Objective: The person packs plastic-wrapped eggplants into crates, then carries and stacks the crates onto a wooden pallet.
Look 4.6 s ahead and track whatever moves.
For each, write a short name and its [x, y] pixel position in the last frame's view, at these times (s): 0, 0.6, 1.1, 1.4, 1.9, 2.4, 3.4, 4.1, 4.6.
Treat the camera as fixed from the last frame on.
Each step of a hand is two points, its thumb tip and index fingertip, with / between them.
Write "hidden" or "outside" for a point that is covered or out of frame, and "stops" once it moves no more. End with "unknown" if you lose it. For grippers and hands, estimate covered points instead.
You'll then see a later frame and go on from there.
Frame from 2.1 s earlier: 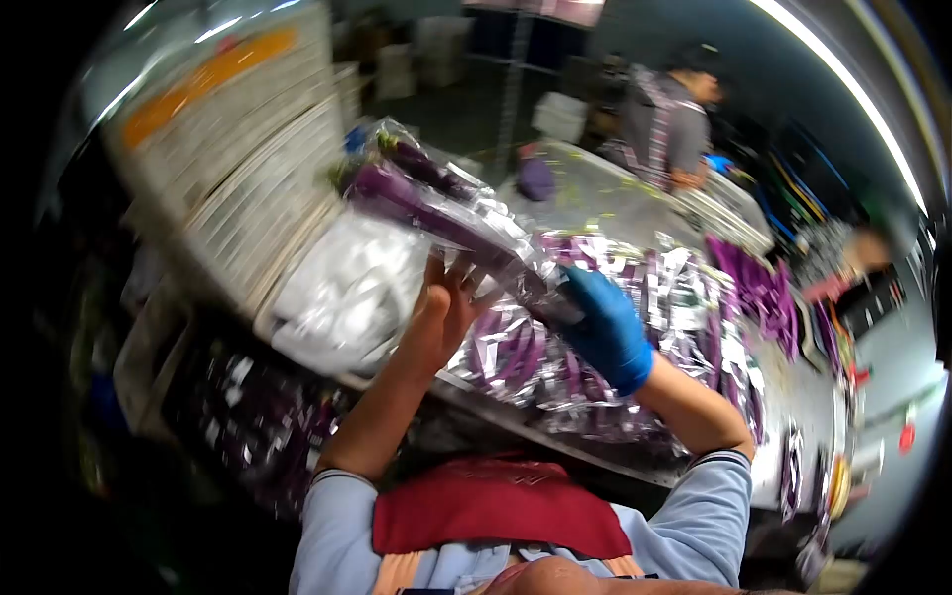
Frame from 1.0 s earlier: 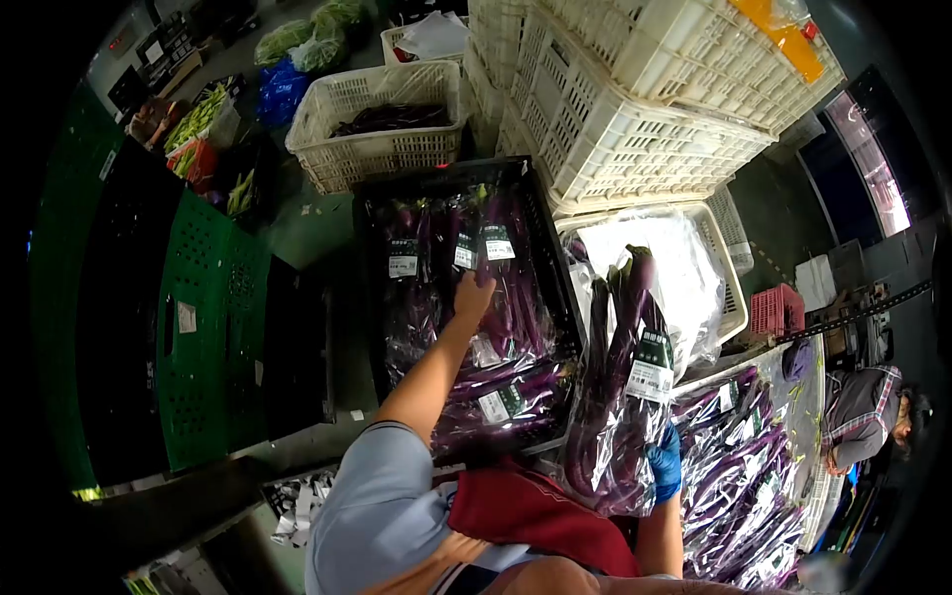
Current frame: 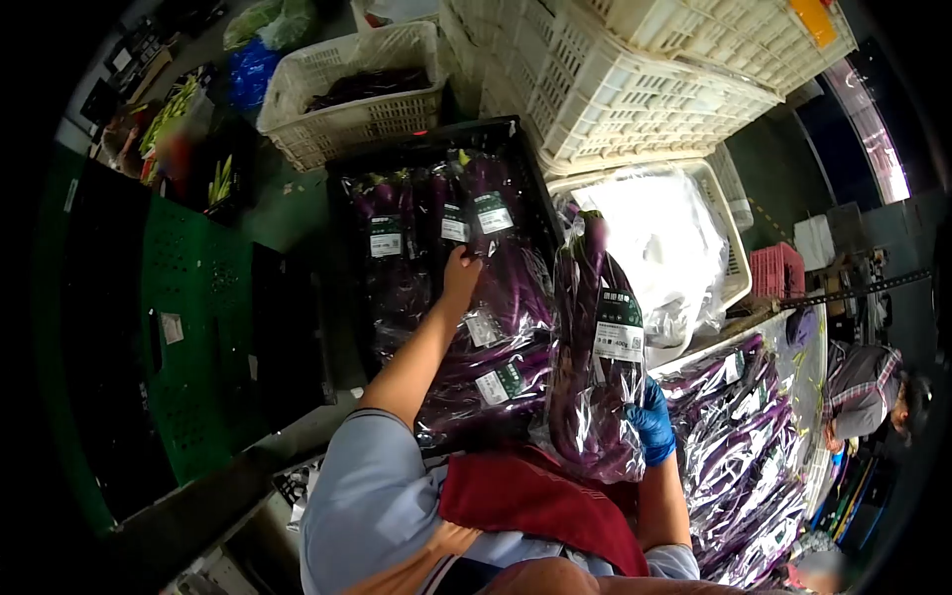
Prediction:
bag of purple eggplants: [598, 350] [426, 254] [281, 299] [283, 309] [373, 299] [419, 261] [408, 247] stops
bag of purple eggplants: hidden hidden hidden hidden hidden hidden [739, 425] [728, 415] [467, 241]
bag of purple eggplants: hidden hidden hidden hidden hidden hidden [752, 484] [802, 441] [551, 266]
left hand: [477, 261]/[472, 249] [378, 252]/[389, 233] [239, 317]/[260, 290] [241, 330]/[262, 305] [327, 315]/[345, 299] [390, 250]/[393, 247] [732, 461]/[752, 428] [711, 428]/[724, 381] [457, 263]/[434, 232]
right hand: [627, 413]/[621, 366] [494, 297]/[491, 252] [508, 366]/[505, 337] [503, 356]/[502, 324] [503, 364]/[504, 337] [506, 393]/[502, 377] [750, 488]/[771, 481] [787, 491]/[812, 470] [567, 310]/[587, 265]

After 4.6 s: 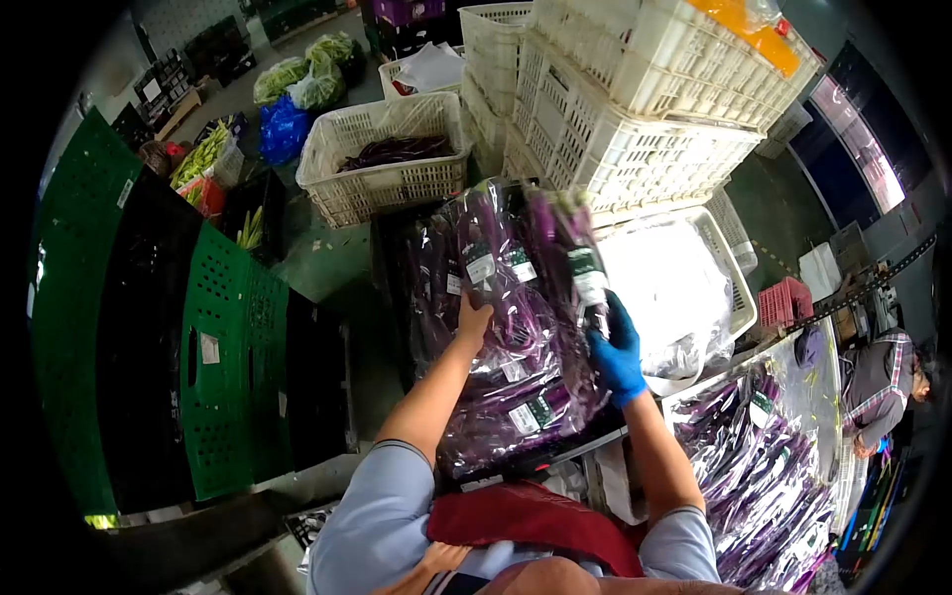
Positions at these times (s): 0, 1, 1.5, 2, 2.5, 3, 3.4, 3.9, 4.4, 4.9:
bag of purple eggplants: [436, 290] [436, 290] [436, 290] [436, 290] [446, 301] [452, 314] [457, 318] [444, 306] [453, 327] [639, 305]
bag of purple eggplants: [498, 290] [495, 293] [500, 301] [496, 305] [496, 305] [499, 291] [501, 267] [592, 275] [582, 258] [582, 258]
bag of purple eggplants: [577, 297] [533, 278] [543, 291] [543, 291] [543, 291] [543, 291] [543, 291] [543, 291] [535, 271] [667, 333]
left hand: [491, 307]/[470, 281] [498, 321]/[486, 304] [502, 325]/[494, 312] [490, 341]/[492, 339] [437, 285]/[432, 273] [442, 277]/[436, 284] [455, 266]/[439, 280] [438, 266]/[436, 270] [445, 288]/[450, 289] [636, 275]/[632, 276]
right hand: [593, 332]/[606, 293] [532, 297]/[542, 272] [522, 389]/[526, 359] [497, 458]/[503, 455] [507, 417]/[512, 406] [485, 302]/[507, 277] [497, 288]/[510, 255] [599, 308]/[610, 286] [547, 295]/[555, 274] [665, 317]/[675, 300]

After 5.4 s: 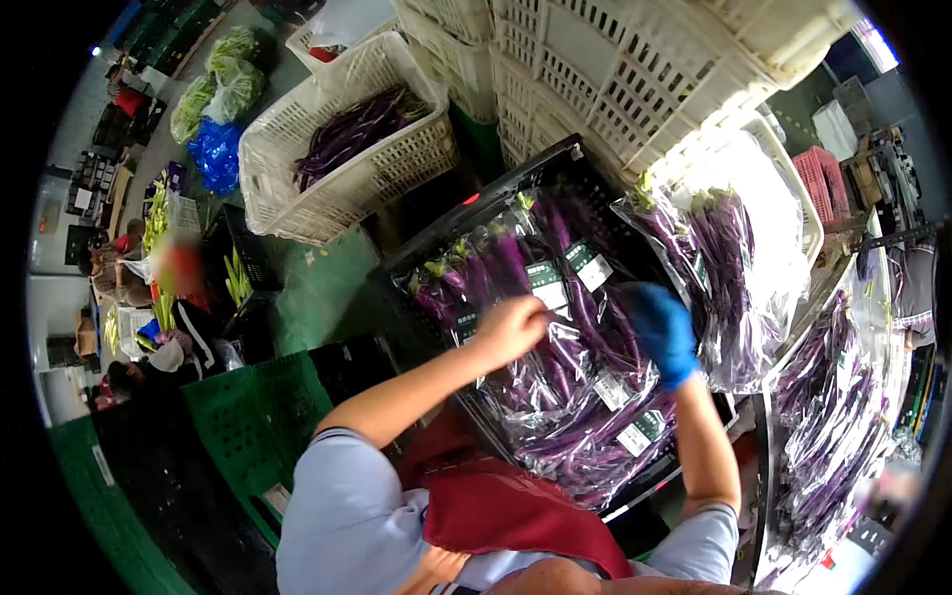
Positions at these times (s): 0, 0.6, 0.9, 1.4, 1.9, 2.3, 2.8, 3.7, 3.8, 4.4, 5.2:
bag of purple eggplants: [736, 283] [736, 283] [736, 283] [736, 283] [736, 283] [736, 283] [736, 283] [736, 283] [736, 283] [777, 285] [778, 374]
bag of purple eggplants: [672, 253] [672, 253] [672, 253] [672, 253] [672, 253] [672, 253] [672, 253] [672, 253] [672, 253] [708, 289] [695, 325]
bag of purple eggplants: [553, 312] [553, 312] [530, 305] [530, 322] [525, 307] [526, 297] [524, 293] [573, 289] [580, 309] [664, 385] [664, 385]
left hand: [545, 322]/[546, 315] [475, 256]/[463, 222] [492, 266]/[487, 235] [480, 313]/[493, 279] [488, 303]/[490, 269] [493, 284]/[495, 269] [490, 288]/[493, 274] [513, 247]/[504, 231] [515, 238]/[505, 221] [686, 256]/[703, 250] [646, 260]/[689, 256]
right hand: [632, 314]/[629, 290] [506, 274]/[521, 251] [516, 254]/[513, 254] [505, 237]/[502, 230] [517, 230]/[515, 224] [519, 224]/[517, 221] [516, 222]/[513, 220] [565, 298]/[573, 270] [650, 284]/[665, 255] [795, 335]/[807, 324] [769, 465]/[791, 451]

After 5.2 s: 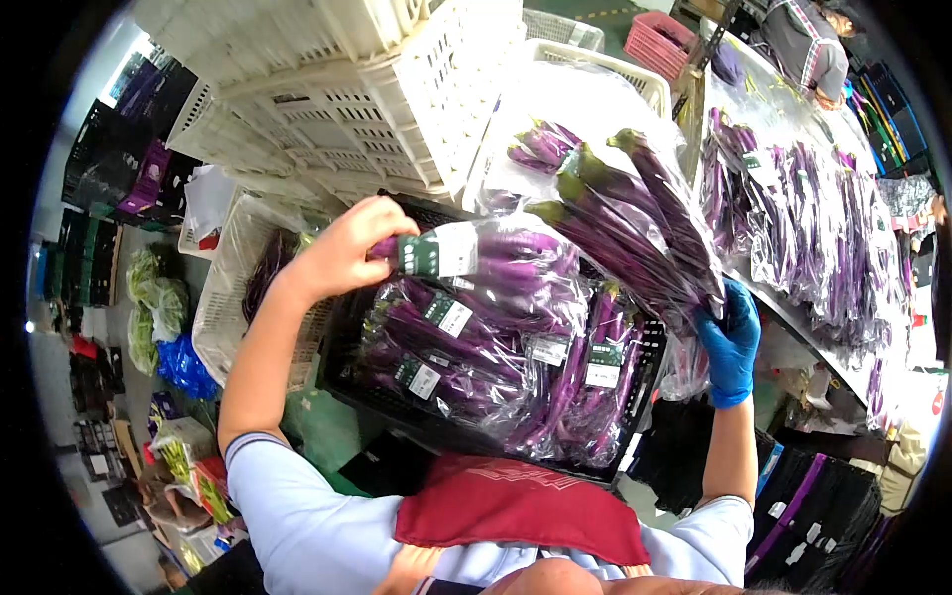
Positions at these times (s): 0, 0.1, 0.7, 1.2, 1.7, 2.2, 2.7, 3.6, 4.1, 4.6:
bag of purple eggplants: [647, 231] [621, 227] [439, 357] [452, 341] stops
bag of purple eggplants: [483, 265] [484, 278] [470, 297] stops
bag of purple eggplants: [547, 149] [547, 149] [547, 149] [547, 149] [589, 171] [458, 313] [409, 407] [438, 389] stops
left hand: [386, 261]/[409, 233] [383, 271]/[404, 248] [390, 275]/[395, 245] [425, 293]/[444, 252] [430, 348]/[433, 323] [359, 322]/[364, 305] [376, 417]/[364, 381] [394, 354]/[387, 322] [360, 344]/[351, 320] [351, 334]/[327, 308]
right hand: [697, 313]/[709, 284] [681, 312]/[694, 280] [469, 385]/[463, 358] [449, 366]/[436, 343] [613, 194]/[611, 184] [567, 330]/[562, 297] [442, 422]/[435, 406] [500, 300]/[504, 272] [639, 387]/[671, 367] [602, 422]/[622, 396]

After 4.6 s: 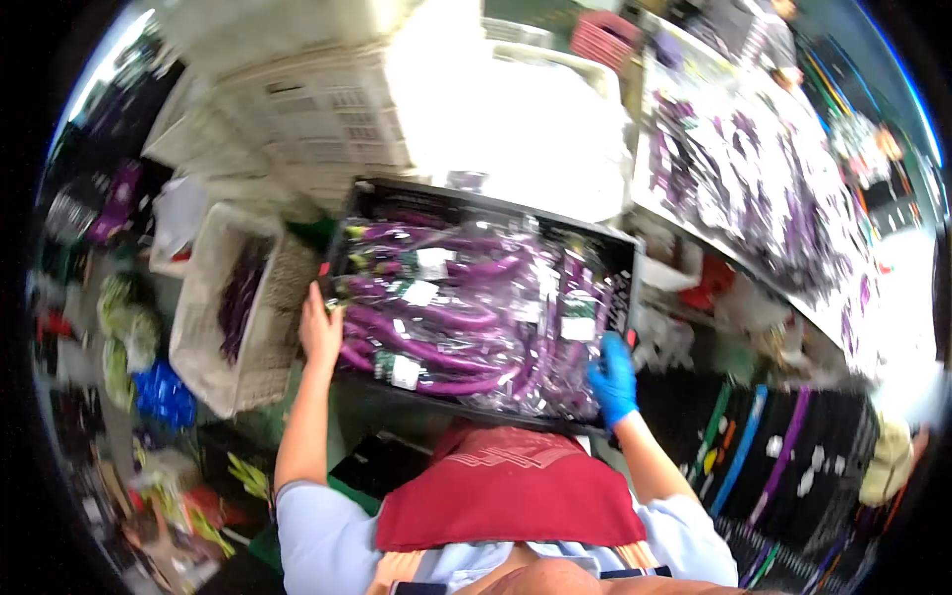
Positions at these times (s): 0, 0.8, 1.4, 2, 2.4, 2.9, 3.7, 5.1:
black crate of bagged eggplants: [479, 305] [471, 299] [473, 290] [479, 293] [493, 289] [479, 286] [446, 302] [446, 302]
left hand: [337, 308]/[313, 284] [322, 293]/[301, 285] [330, 406]/[318, 398] [321, 321]/[314, 321] [280, 348]/[292, 344] [444, 490]/[449, 490] [312, 444]/[318, 445] [210, 388]/[214, 395]
right hand: [587, 362]/[600, 337] [609, 337]/[607, 331] [613, 324]/[613, 327] [608, 330]/[610, 324] [615, 330]/[617, 320] [617, 369]/[633, 365] [301, 438]/[301, 430] [261, 319]/[264, 310]

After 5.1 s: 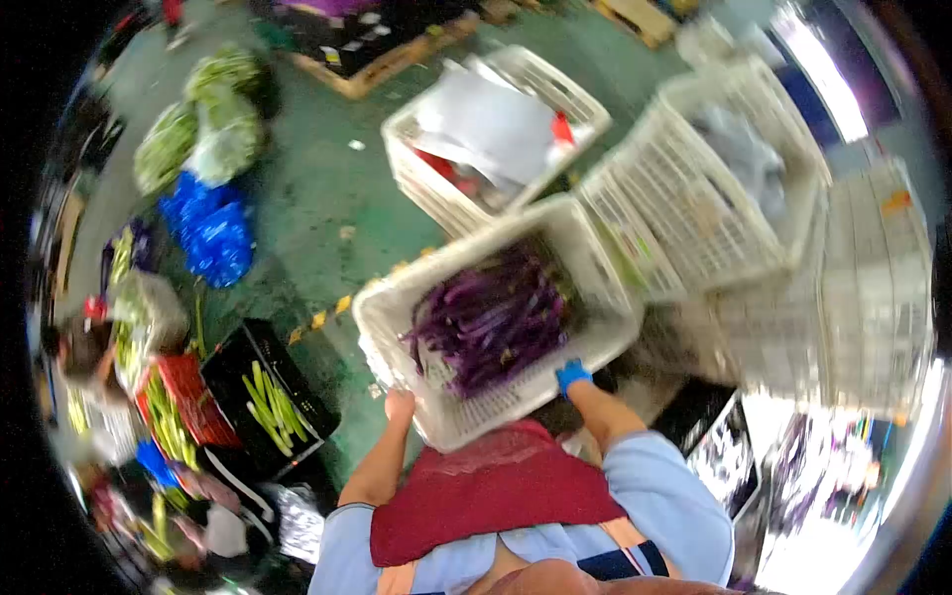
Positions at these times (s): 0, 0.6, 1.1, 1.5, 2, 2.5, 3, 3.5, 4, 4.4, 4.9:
white basket of loose eggplants: [495, 320] [491, 320] [512, 325] [497, 318] [506, 296] [525, 306] stops
stack of green and black crates: outside outside outside outside outside outside outside outside outside outside [350, 594]
left hand: [408, 389]/[396, 392] [384, 316]/[373, 318] [408, 285]/[397, 286] [400, 285]/[395, 282] [402, 292]/[392, 282] outside outside outside [417, 575]/[433, 567] [358, 538]/[374, 539] [336, 517]/[360, 522]
right hand: [562, 385]/[559, 370] [526, 407]/[526, 404] [516, 411]/[515, 403] [464, 448]/[478, 437] [429, 551]/[429, 547] outside outside outside outside outside outside

